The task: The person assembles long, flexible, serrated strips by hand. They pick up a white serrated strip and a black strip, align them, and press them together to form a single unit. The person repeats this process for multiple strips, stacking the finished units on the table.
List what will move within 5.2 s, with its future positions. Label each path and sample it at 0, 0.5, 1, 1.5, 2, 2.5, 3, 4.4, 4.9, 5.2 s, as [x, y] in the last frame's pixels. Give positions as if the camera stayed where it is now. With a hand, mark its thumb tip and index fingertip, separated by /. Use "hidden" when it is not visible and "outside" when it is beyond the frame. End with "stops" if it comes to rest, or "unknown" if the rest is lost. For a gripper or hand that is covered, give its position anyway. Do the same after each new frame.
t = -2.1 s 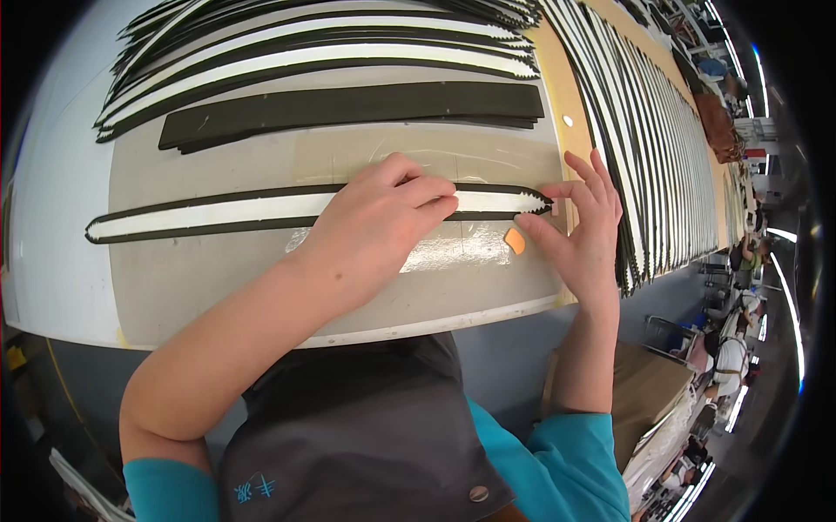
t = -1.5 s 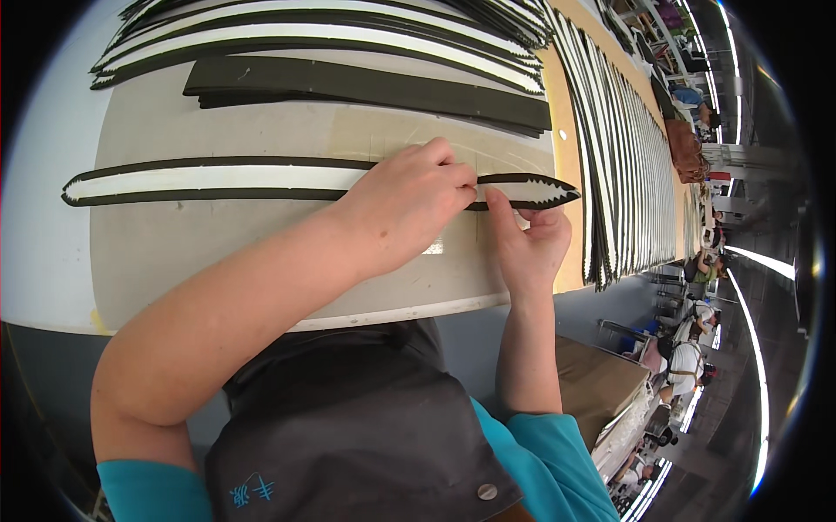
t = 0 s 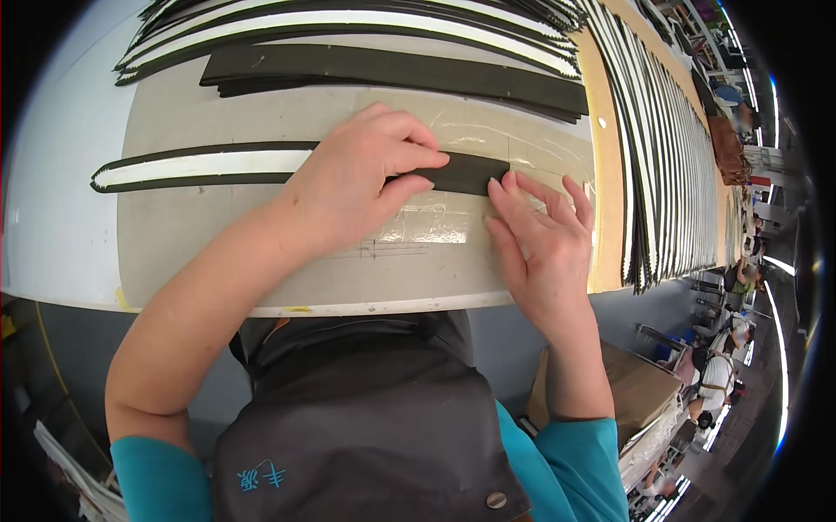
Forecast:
black strap with white inner strip: [298, 162] [296, 167] [265, 167] [261, 166] [375, 163] [369, 172] [374, 171] [269, 173] [267, 175] [265, 179]
small orange marking chalk: hidden hidden hidden hidden hidden hidden hidden [550, 220] [443, 138] [436, 155]
left hand: [416, 185]/[437, 160] [411, 193]/[437, 173] [369, 201]/[400, 177] [402, 176]/[411, 153] [382, 196]/[407, 177] [370, 198]/[398, 183] [372, 202]/[400, 183] [366, 195]/[390, 175] [378, 204]/[408, 179] [382, 206]/[408, 182]
right hand: [500, 220]/[495, 185] [481, 240]/[483, 184] [495, 236]/[490, 190] [495, 185]/[502, 162] [487, 227]/[493, 196] [478, 241]/[489, 190] [480, 240]/[492, 190] [550, 233]/[561, 223] [438, 140]/[439, 126] [428, 136]/[439, 135]

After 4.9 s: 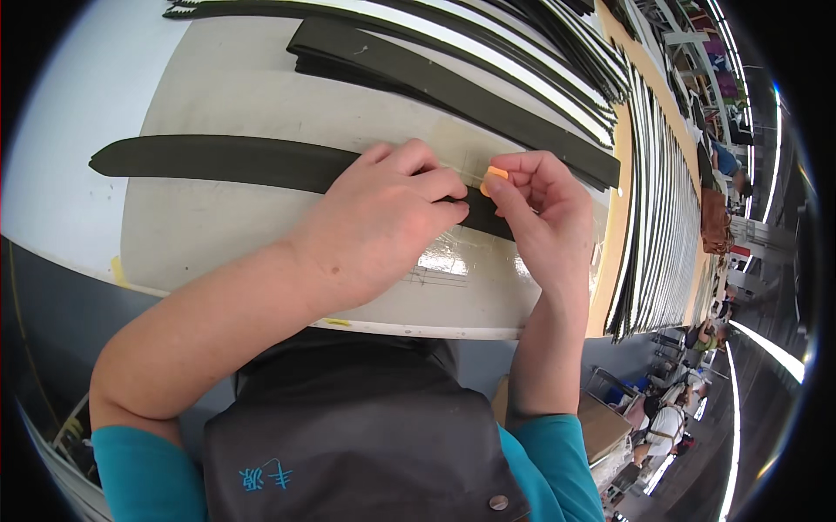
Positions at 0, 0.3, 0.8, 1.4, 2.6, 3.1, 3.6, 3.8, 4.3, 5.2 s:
black strap with white inner strip: [313, 167] [308, 170] [304, 171] [302, 166] [315, 171] [302, 168] [316, 167] [296, 169] [393, 182] [740, 81]
small orange marking chalk: [494, 179] [480, 190] [492, 179] [495, 221] [553, 297] hidden hidden hidden [552, 288] [552, 288]
left hand: [423, 227]/[456, 210] [426, 230]/[456, 213] [426, 231]/[454, 213] [430, 222]/[454, 207] [431, 220]/[452, 209] [421, 221]/[451, 209] [428, 234]/[453, 209] [417, 226]/[443, 207] [388, 204]/[415, 162] unknown
right hand: [492, 180]/[496, 167] [481, 173]/[491, 175] [479, 174]/[491, 180] [502, 206]/[511, 202] [562, 284]/[565, 283] [514, 269]/[529, 224] [522, 265]/[532, 232] [517, 261]/[527, 234] [553, 221]/[561, 209] [548, 222]/[633, 131]

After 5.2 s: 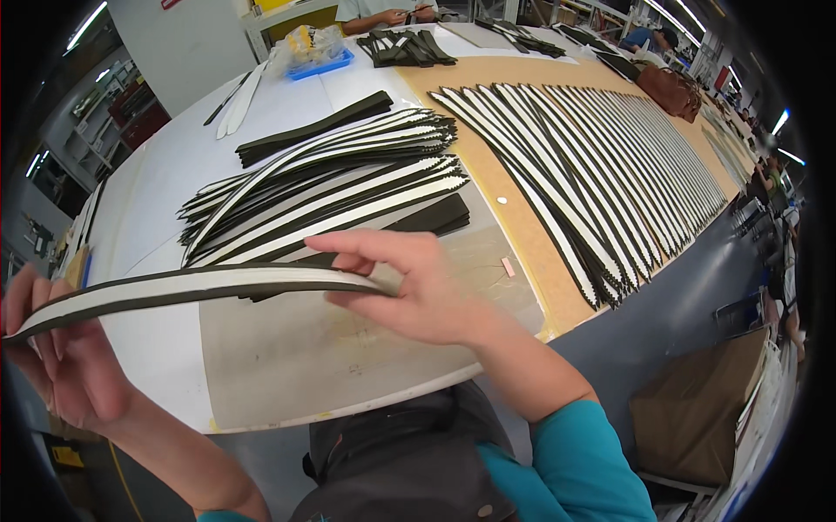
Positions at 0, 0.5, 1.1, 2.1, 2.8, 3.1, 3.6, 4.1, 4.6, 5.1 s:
black strap with white inner strip: [209, 282] [353, 317] [382, 315] [330, 329] [336, 334] [344, 331] [351, 329] [354, 329] [336, 332] [324, 333]
left hand: [20, 343]/[22, 313] [317, 384]/[335, 368] [371, 370]/[372, 326] [409, 323]/[419, 301] [409, 323]/[425, 302] [411, 324]/[427, 302] [415, 322]/[435, 301] [420, 322]/[436, 303] [423, 311]/[418, 281] [415, 320]/[412, 303]
right hand: [337, 308]/[308, 245] [452, 310]/[434, 277] [487, 317]/[492, 282] [497, 304]/[500, 275] [501, 304]/[502, 276] [498, 294]/[498, 264] [490, 280]/[499, 241] [456, 286]/[451, 271] [444, 300]/[434, 281] [443, 334]/[422, 289]

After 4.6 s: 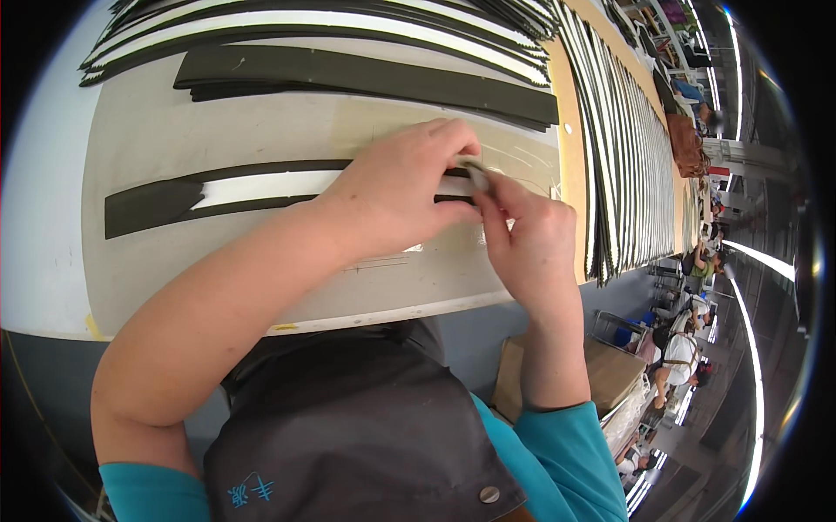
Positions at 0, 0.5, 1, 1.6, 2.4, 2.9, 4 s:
black strap with white inner strip: [307, 181] [296, 180] [286, 181] [284, 183] [279, 185] [286, 184] [276, 188]
left hand: [455, 201]/[469, 162] [441, 208]/[450, 185] [429, 210]/[449, 184] [419, 202]/[443, 176] [401, 201]/[428, 180] [404, 208]/[425, 183] [400, 205]/[424, 167]
right hand: [485, 199]/[481, 170] [461, 237]/[471, 174] [463, 250]/[474, 195] [459, 244]/[470, 191] [453, 249]/[467, 194] [455, 252]/[466, 199] [461, 216]/[464, 174]

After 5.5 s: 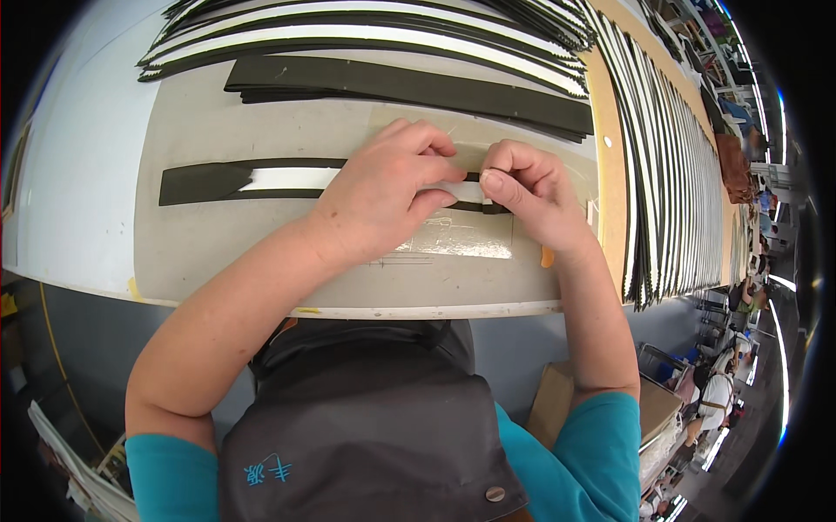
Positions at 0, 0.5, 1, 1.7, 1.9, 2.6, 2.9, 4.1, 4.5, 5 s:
black strap with white inner strip: [320, 179] [320, 179] [311, 180] [318, 182] [318, 182] [305, 177] [290, 178] [398, 185] [364, 185] [367, 187]
left hand: [438, 197]/[453, 178] [437, 199]/[457, 173] [432, 207]/[455, 174] [429, 211]/[456, 195] [424, 217]/[452, 197] [414, 208]/[435, 187] [420, 197]/[419, 165] [403, 211]/[433, 187] [377, 210]/[409, 187] [371, 211]/[401, 187]
right hand: [470, 179]/[495, 195] [506, 199]/[507, 162] [490, 221]/[484, 185] [501, 235]/[500, 203] [495, 240]/[499, 205] [498, 210]/[509, 186] [500, 209]/[508, 187] [489, 244]/[503, 203] [499, 237]/[507, 205] [505, 233]/[510, 206]

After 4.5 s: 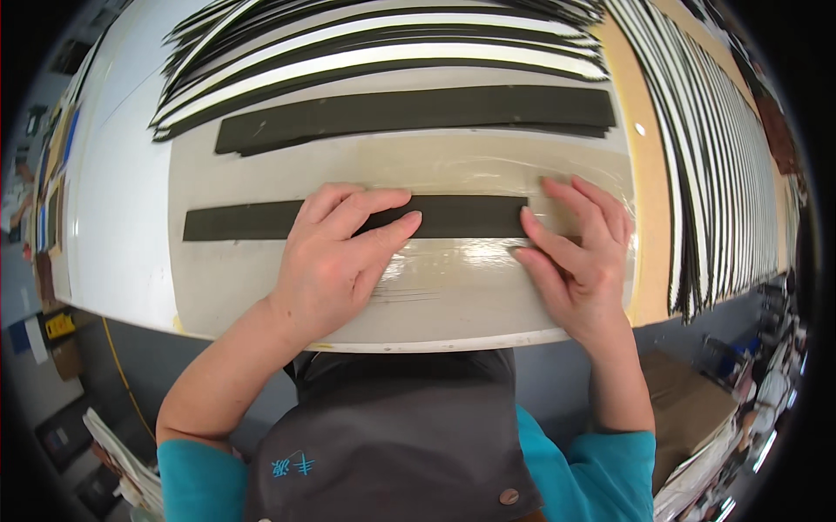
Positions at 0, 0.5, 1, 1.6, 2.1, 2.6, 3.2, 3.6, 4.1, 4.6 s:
black strap with white inner strip: [372, 219] [379, 219] [351, 198] [305, 208] [312, 212] [313, 211] [307, 211] [305, 210] [357, 217] [382, 134]
small orange marking chalk: [575, 273] [575, 273] [575, 273] [539, 222] [442, 190] [459, 182] [445, 230] [470, 234] [541, 282] [541, 282]
left hand: [389, 243]/[416, 217] [384, 243]/[408, 218] [379, 235]/[410, 211] [391, 239]/[418, 210] [398, 247]/[421, 217] [398, 246]/[422, 218] [400, 243]/[418, 219] [397, 242]/[417, 218] [263, 240]/[247, 212] [241, 203]/[225, 181]
right hand: [525, 256]/[529, 221] [531, 250]/[533, 221] [585, 257]/[593, 237] [531, 227]/[545, 222] [441, 170]/[457, 170] [460, 158]/[472, 160] [449, 211]/[459, 214] [479, 214]/[489, 213] [529, 232]/[540, 198] [597, 128]/[599, 122]

